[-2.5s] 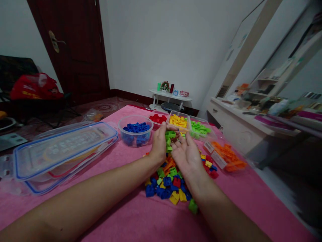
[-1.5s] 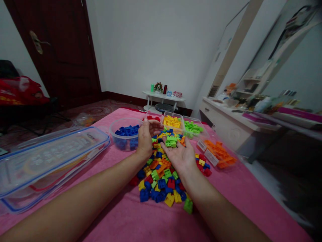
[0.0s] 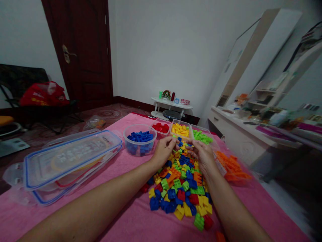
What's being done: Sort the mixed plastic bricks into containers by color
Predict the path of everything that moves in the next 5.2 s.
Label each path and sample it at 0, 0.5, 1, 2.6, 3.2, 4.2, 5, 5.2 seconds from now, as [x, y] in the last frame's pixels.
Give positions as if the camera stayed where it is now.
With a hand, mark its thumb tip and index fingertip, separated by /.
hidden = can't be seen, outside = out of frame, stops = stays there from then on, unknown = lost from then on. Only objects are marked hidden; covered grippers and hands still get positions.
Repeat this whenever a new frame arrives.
blue plastic brick: hidden hidden hidden hidden hidden [195, 180] [154, 123] [152, 120]
left hand: [177, 139]/[181, 142] [156, 121]/[157, 121] [145, 116]/[145, 115] [143, 108]/[141, 108] [163, 118]/[165, 121] [200, 188]/[198, 177] [160, 117]/[161, 118] [156, 112]/[157, 114]
right hand: [191, 140]/[190, 141] [187, 142]/[185, 142] [131, 189]/[128, 177] [135, 172]/[129, 167] [189, 161]/[188, 155] [187, 151]/[184, 147] [153, 154]/[151, 154] [120, 196]/[125, 178]

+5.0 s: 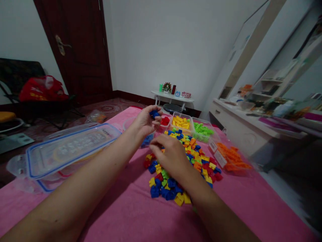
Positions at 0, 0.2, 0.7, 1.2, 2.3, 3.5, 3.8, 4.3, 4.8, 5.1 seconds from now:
blue plastic brick: [154, 114] [151, 110] [155, 113] [157, 115] [159, 119] [160, 121] [161, 121] [161, 122] [170, 137] [172, 139]
left hand: [160, 108]/[160, 109] [155, 103]/[156, 104] [159, 106]/[160, 107] [162, 109]/[162, 109] [164, 113]/[164, 112] [165, 114]/[165, 114] [166, 116]/[166, 116] [167, 117]/[167, 117] [175, 131]/[176, 128] [178, 133]/[179, 130]
right hand: [153, 145]/[151, 145] [121, 184]/[126, 168] [129, 181]/[128, 178] [117, 194]/[120, 181] [125, 176]/[124, 171] [189, 140]/[191, 142] [190, 144]/[191, 144] [179, 148]/[173, 143] [176, 130]/[179, 128] [176, 131]/[178, 130]

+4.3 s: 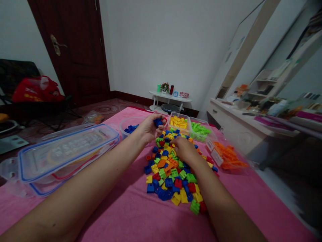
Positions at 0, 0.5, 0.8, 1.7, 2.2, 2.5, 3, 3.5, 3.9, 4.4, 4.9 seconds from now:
blue plastic brick: [158, 122] [166, 137] [169, 139] [163, 133] [163, 135] [165, 136] [165, 137] stops
left hand: [163, 117]/[164, 118] [172, 131]/[173, 128] [175, 133]/[176, 130] [168, 122]/[168, 125] [168, 122]/[168, 127] [170, 124]/[170, 129] [170, 126]/[171, 131] [171, 128]/[172, 133] [170, 128]/[171, 133] stops
right hand: [176, 148]/[171, 143] [173, 130]/[175, 128] [173, 131]/[174, 130] [169, 154]/[169, 149] [169, 153]/[170, 150] [168, 154]/[171, 151] [168, 155]/[171, 152] [166, 154]/[169, 151] [166, 153]/[168, 151] stops

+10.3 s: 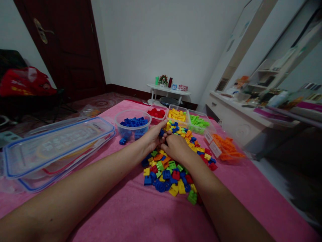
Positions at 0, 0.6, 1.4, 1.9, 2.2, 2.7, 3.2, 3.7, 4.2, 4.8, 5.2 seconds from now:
blue plastic brick: [162, 132] [162, 132] [160, 129] [157, 125] [157, 125] [159, 130] [162, 135] [159, 127] hidden hidden hidden
left hand: [168, 121]/[167, 126] [168, 121]/[168, 126] [165, 117]/[166, 123] [163, 113]/[164, 119] [166, 114]/[166, 119] [169, 126]/[170, 125] [173, 121]/[174, 129] [170, 118]/[172, 122] [156, 119]/[158, 117] [166, 141]/[168, 140] [163, 141]/[165, 143]
right hand: [162, 144]/[165, 144] [162, 144]/[164, 144] [160, 146]/[164, 144] [172, 144]/[171, 141] [172, 140]/[168, 136] [161, 148]/[158, 142] [170, 138]/[171, 133] [173, 125]/[175, 119] [175, 143]/[172, 138] [173, 141]/[171, 142] [172, 148]/[168, 145]

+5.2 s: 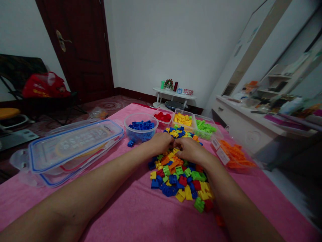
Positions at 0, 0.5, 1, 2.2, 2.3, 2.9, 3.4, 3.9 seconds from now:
left hand: [170, 145]/[171, 147] [175, 144]/[175, 143] [182, 154]/[182, 147] [181, 154]/[181, 147] stops
right hand: [179, 152]/[174, 149] [188, 140]/[184, 135] [190, 136]/[187, 132] [182, 143]/[177, 140] [181, 143]/[177, 140] [181, 144]/[176, 142] stops

